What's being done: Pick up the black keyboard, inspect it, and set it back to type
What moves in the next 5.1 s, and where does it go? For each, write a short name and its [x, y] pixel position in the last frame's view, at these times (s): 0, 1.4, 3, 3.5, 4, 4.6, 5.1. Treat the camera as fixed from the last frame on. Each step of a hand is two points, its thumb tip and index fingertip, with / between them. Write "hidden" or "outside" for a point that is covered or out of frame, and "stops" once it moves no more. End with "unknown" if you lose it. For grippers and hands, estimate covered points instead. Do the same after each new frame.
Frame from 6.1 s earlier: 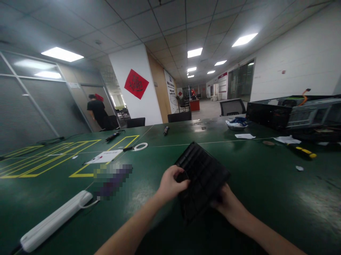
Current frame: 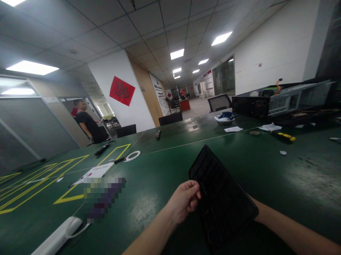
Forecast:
black keyboard: [221, 195] [222, 197] [222, 195] [223, 195] [217, 191] [150, 160] [149, 162]
left hand: [200, 184]/[197, 190] [202, 189]/[202, 192] [199, 193]/[204, 192] [197, 188]/[195, 185] [198, 191]/[192, 182] [154, 159]/[148, 163] [159, 180]/[160, 183]

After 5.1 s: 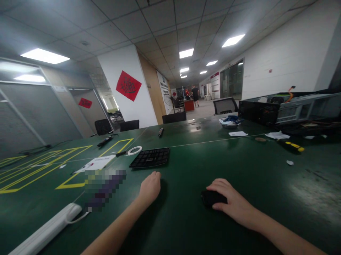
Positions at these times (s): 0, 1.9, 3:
black computer mouse: [214, 198] [236, 164] [220, 177]
left hand: [159, 177]/[160, 180] [160, 179]/[160, 181] [154, 160]/[150, 159]
right hand: [215, 206]/[207, 190] [229, 169]/[232, 155] [222, 181]/[222, 167]

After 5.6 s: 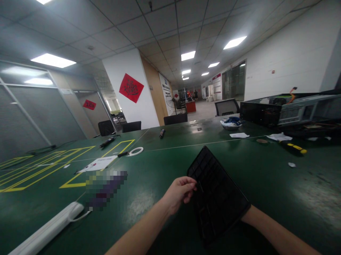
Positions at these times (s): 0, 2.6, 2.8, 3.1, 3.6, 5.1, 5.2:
black keyboard: [217, 195] [218, 194] [201, 180] [158, 154] [153, 160] stops
black computer mouse: hidden hidden hidden [209, 192] [208, 194] hidden [280, 164]
left hand: [197, 185]/[196, 185] [206, 200]/[200, 180] [189, 180]/[183, 171] [160, 157]/[151, 160] [157, 164]/[156, 166] [166, 189]/[160, 190] [164, 188]/[160, 192]

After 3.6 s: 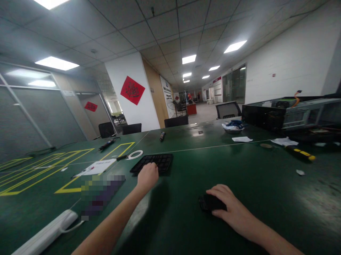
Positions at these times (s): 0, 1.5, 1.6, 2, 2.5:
black computer mouse: [212, 203] hidden [288, 171] [215, 192] [214, 190]
left hand: [157, 169]/[156, 171] [166, 197]/[159, 197] [164, 195]/[160, 200] [148, 179]/[148, 191] [157, 166]/[151, 165]

